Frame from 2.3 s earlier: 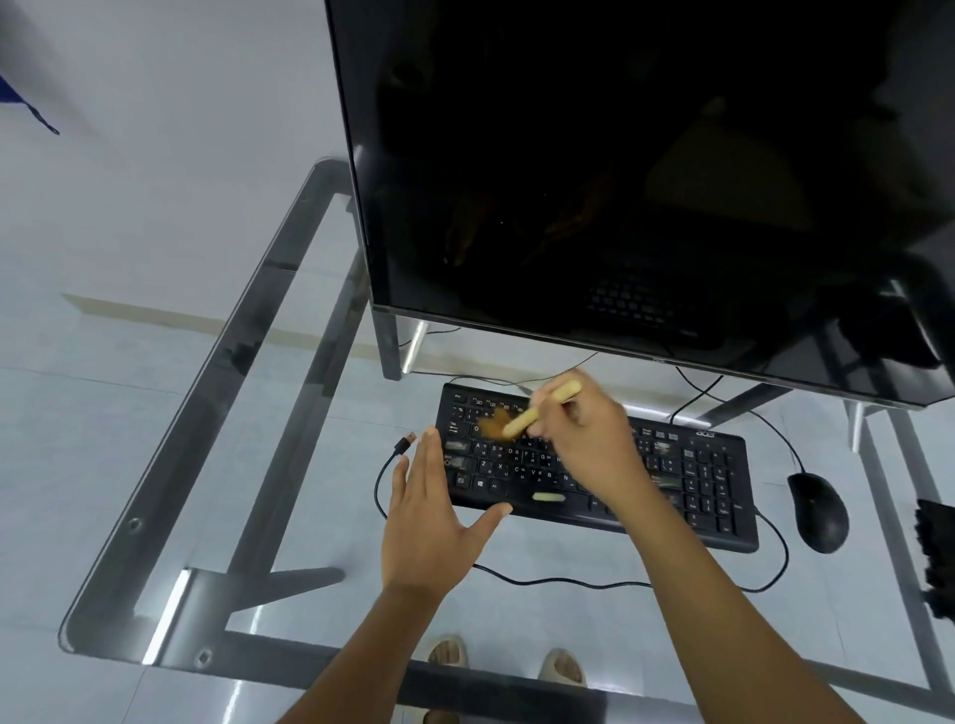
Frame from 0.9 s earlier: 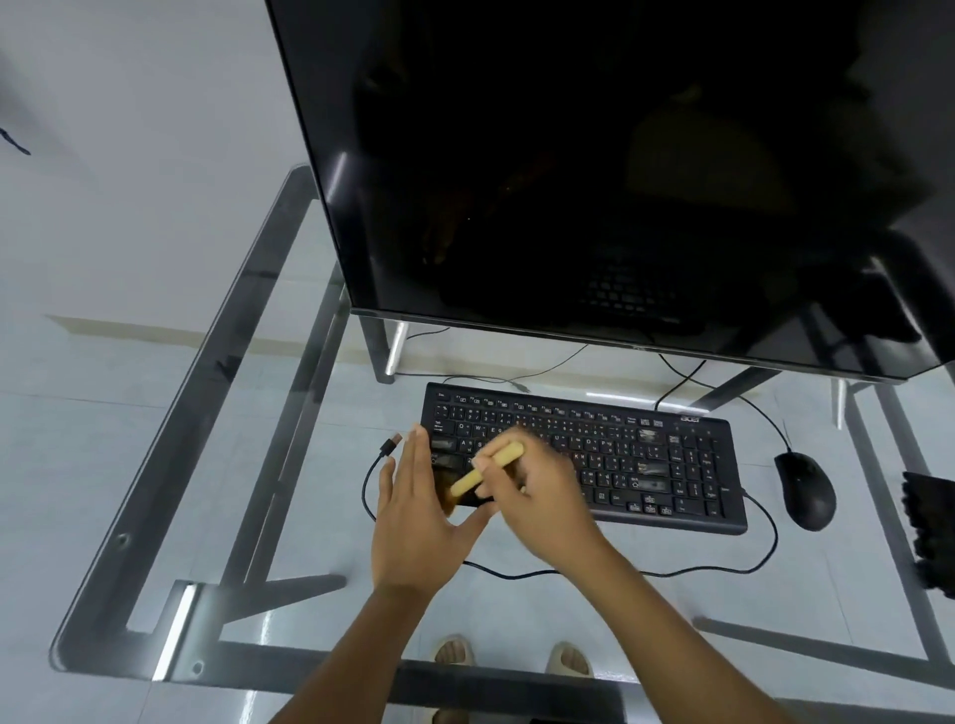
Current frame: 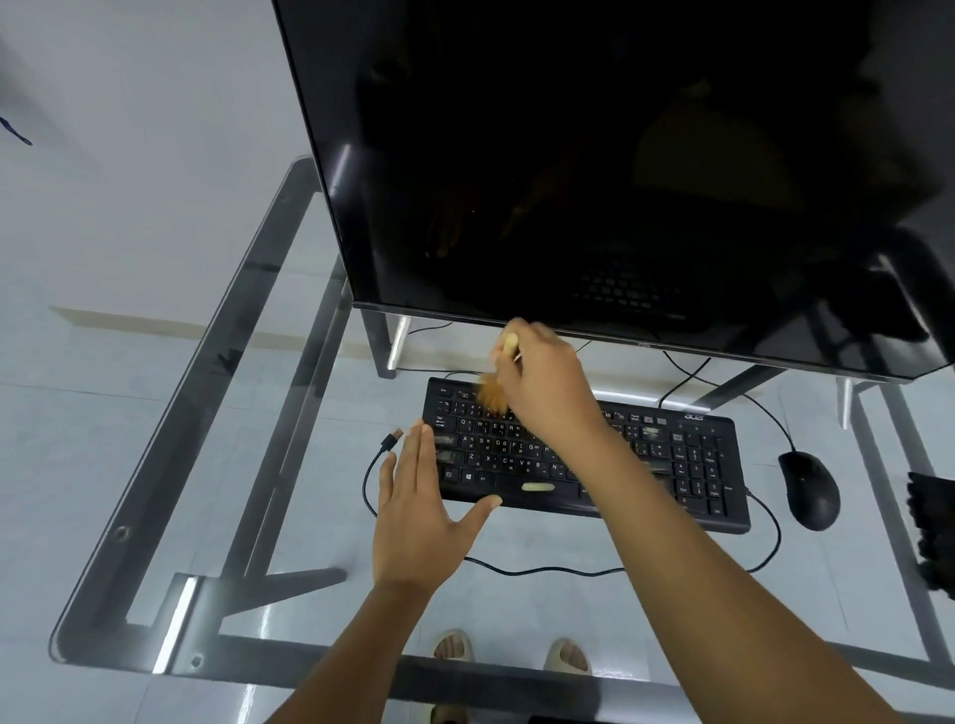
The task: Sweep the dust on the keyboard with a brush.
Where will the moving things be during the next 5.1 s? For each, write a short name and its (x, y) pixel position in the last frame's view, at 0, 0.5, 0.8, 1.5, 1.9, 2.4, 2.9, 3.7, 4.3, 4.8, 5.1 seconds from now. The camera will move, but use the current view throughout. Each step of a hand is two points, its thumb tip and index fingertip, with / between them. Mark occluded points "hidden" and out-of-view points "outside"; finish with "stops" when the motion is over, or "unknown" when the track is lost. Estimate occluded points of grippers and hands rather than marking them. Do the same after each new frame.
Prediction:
yellow-handled brush: (500, 372) (551, 400) (593, 412) (655, 413) (753, 411) (814, 436) (812, 444) (801, 443) (669, 451) (608, 437) (583, 420)
left hand: (497, 491)/(423, 424) (498, 494)/(424, 424) (549, 486)/(487, 408) (616, 496)/(552, 392) (659, 509)/(607, 398) (696, 514)/(645, 404) (696, 514)/(645, 405) (680, 511)/(636, 406) (631, 509)/(581, 412) (517, 495)/(442, 423) (483, 501)/(420, 436)
right hand: (500, 348)/(501, 357) (560, 369)/(561, 377) (605, 389)/(603, 396) (677, 396)/(671, 400) (780, 394)/(775, 400) (825, 426)/(817, 430) (818, 438)/(811, 443) (813, 429)/(806, 434) (689, 423)/(684, 429) (621, 403)/(622, 413) (588, 390)/(589, 399)

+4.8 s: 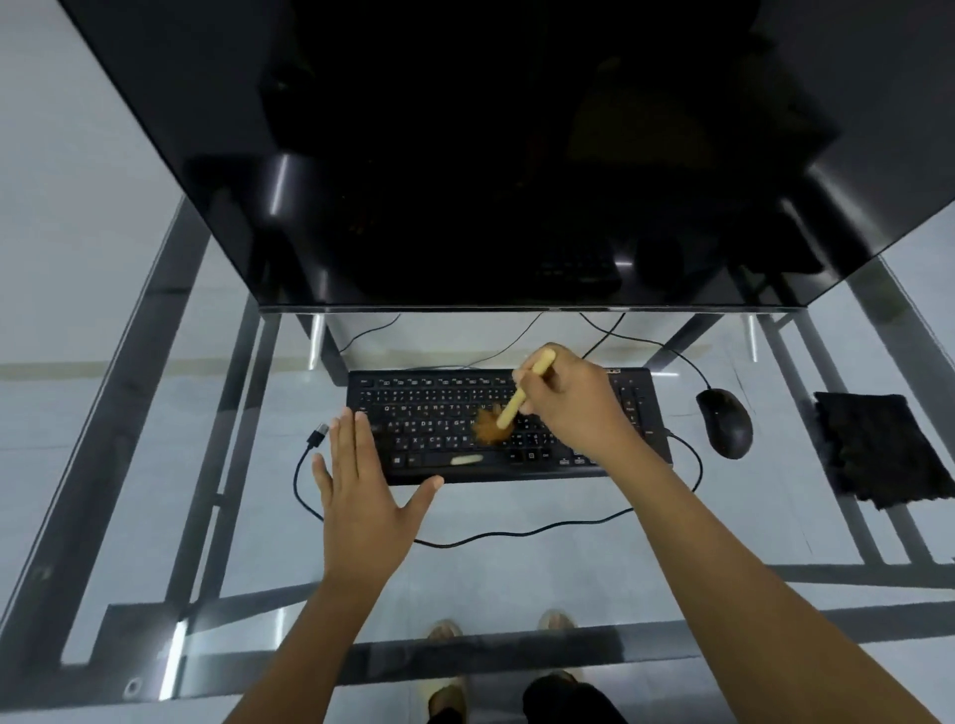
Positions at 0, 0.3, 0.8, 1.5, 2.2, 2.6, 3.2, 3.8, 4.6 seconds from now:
yellow-handled brush: (516, 400) (491, 388) (435, 383) (412, 340) (459, 357) (439, 375) (500, 361) (512, 390) (589, 372)
left hand: (441, 470)/(358, 413) (410, 482)/(341, 430) (407, 479)/(334, 429) (403, 474)/(337, 424) (404, 476)/(337, 426) (403, 474)/(336, 424) (429, 461)/(362, 401) (505, 465)/(438, 374) (507, 465)/(447, 374)
right hand: (523, 366)/(526, 376) (491, 359)/(494, 367) (449, 352)/(441, 357) (428, 314)/(422, 320) (466, 333)/(464, 342) (454, 344)/(448, 351) (518, 334)/(515, 341) (526, 361)/(523, 366) (599, 373)/(607, 371)

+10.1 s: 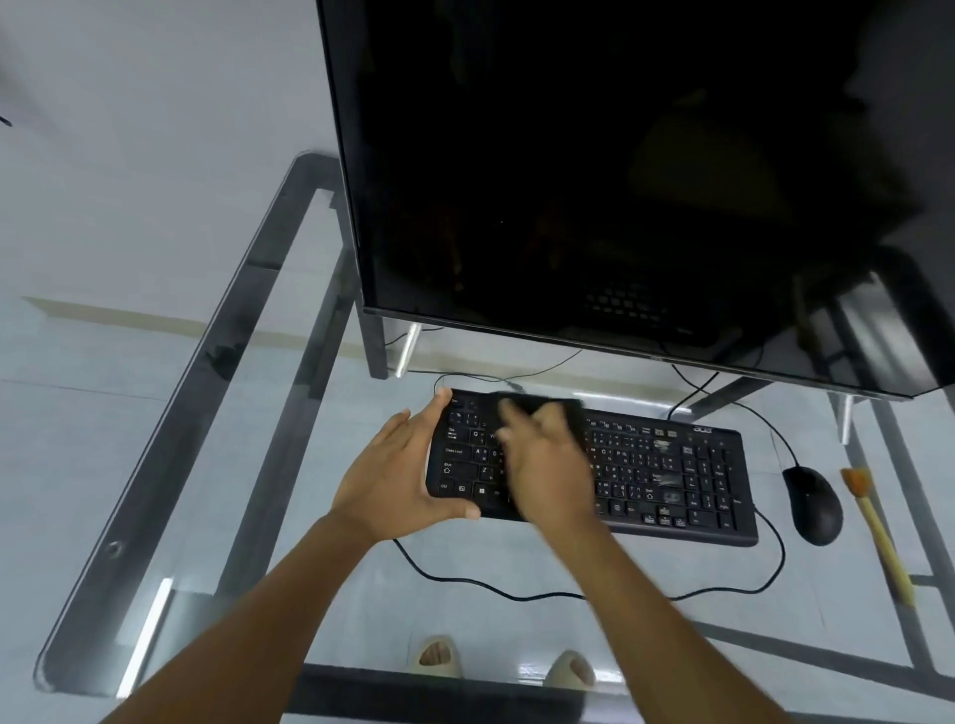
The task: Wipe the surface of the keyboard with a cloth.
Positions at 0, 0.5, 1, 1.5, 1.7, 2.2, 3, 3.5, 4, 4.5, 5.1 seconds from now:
black cloth: (537, 419) (480, 429) (483, 408) (475, 405) (569, 433) (547, 467) (578, 458) (568, 427) (563, 417) (510, 449) (564, 415)
right hand: (504, 432)/(502, 407) (484, 432)/(465, 413) (460, 429)/(445, 395) (452, 414)/(450, 380) (563, 421)/(563, 390) (541, 475)/(524, 451) (577, 455)/(569, 428) (577, 404)/(574, 381) (558, 400)/(551, 389) (506, 465)/(483, 443) (559, 410)/(559, 379)

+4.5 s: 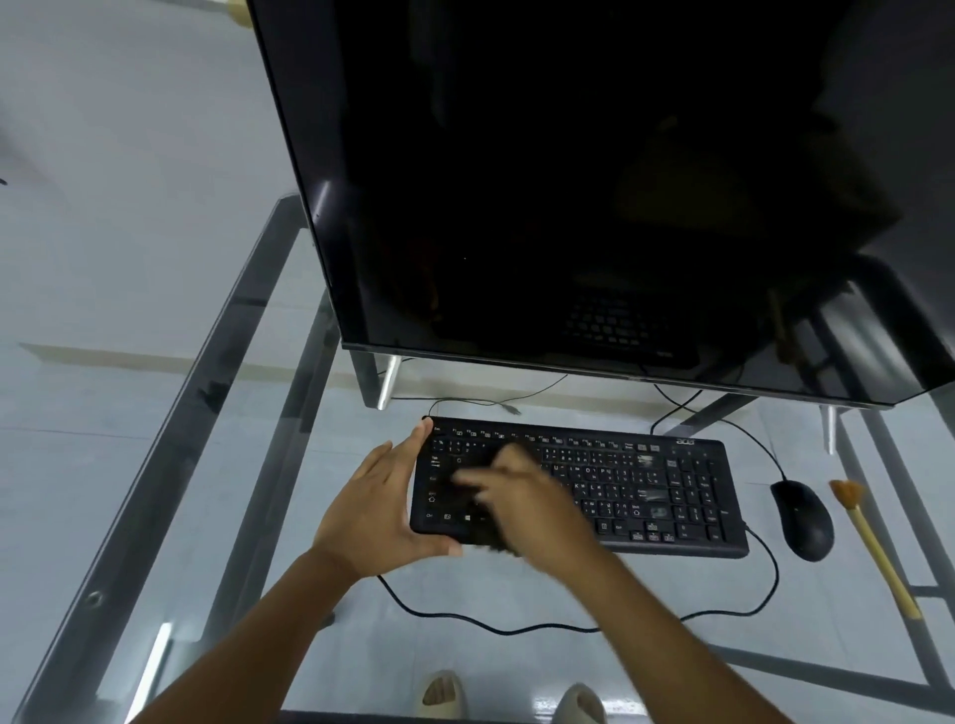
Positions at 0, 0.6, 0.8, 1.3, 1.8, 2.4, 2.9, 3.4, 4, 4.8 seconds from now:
black cloth: (489, 478) (544, 440) (461, 452) (450, 494) (525, 506) (692, 517) (718, 481) (704, 462) (640, 478) (691, 457)
left hand: (462, 548)/(421, 416) (470, 543)/(427, 414) (467, 542)/(423, 420) (460, 543)/(426, 418) (460, 547)/(421, 419) (624, 482)/(602, 427) (653, 546)/(609, 416) stops
right hand: (487, 494)/(463, 472) (538, 435)/(538, 404) (442, 477)/(429, 434) (461, 528)/(428, 503) (509, 527)/(492, 500) (706, 519)/(696, 476) (727, 485)/(725, 448) (692, 464)/(694, 435) (611, 503)/(605, 452) (671, 456)/(673, 427)

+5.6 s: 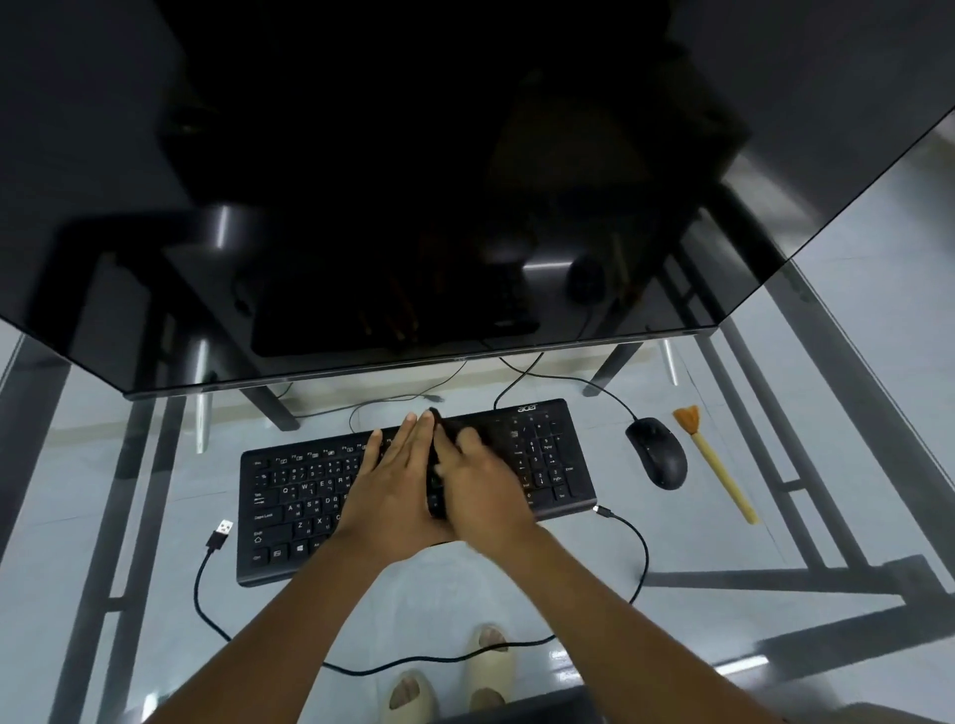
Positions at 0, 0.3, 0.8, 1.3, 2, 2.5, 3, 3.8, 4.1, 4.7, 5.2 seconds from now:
black cloth: (472, 445) (524, 440) (477, 497) (454, 515) (465, 443) (415, 451) (291, 474) (336, 481) (270, 524) (318, 517) (363, 454)
left hand: (478, 524)/(428, 406) (480, 527)/(425, 404) (473, 519)/(425, 403) (339, 565)/(287, 430) (325, 567)/(283, 433) (300, 564)/(251, 432) (272, 576)/(239, 427) (275, 569)/(233, 426) (274, 571)/(234, 427) (263, 488)/(260, 442) (265, 488)/(263, 443)
right hand: (447, 470)/(436, 424) (507, 473)/(501, 420) (471, 557)/(448, 490) (440, 571)/(413, 513) (474, 442)/(457, 403) (426, 450)/(412, 403) (281, 502)/(260, 475) (324, 490)/(301, 467) (259, 575)/(223, 545) (323, 522)/(303, 483) (370, 448)/(357, 414)

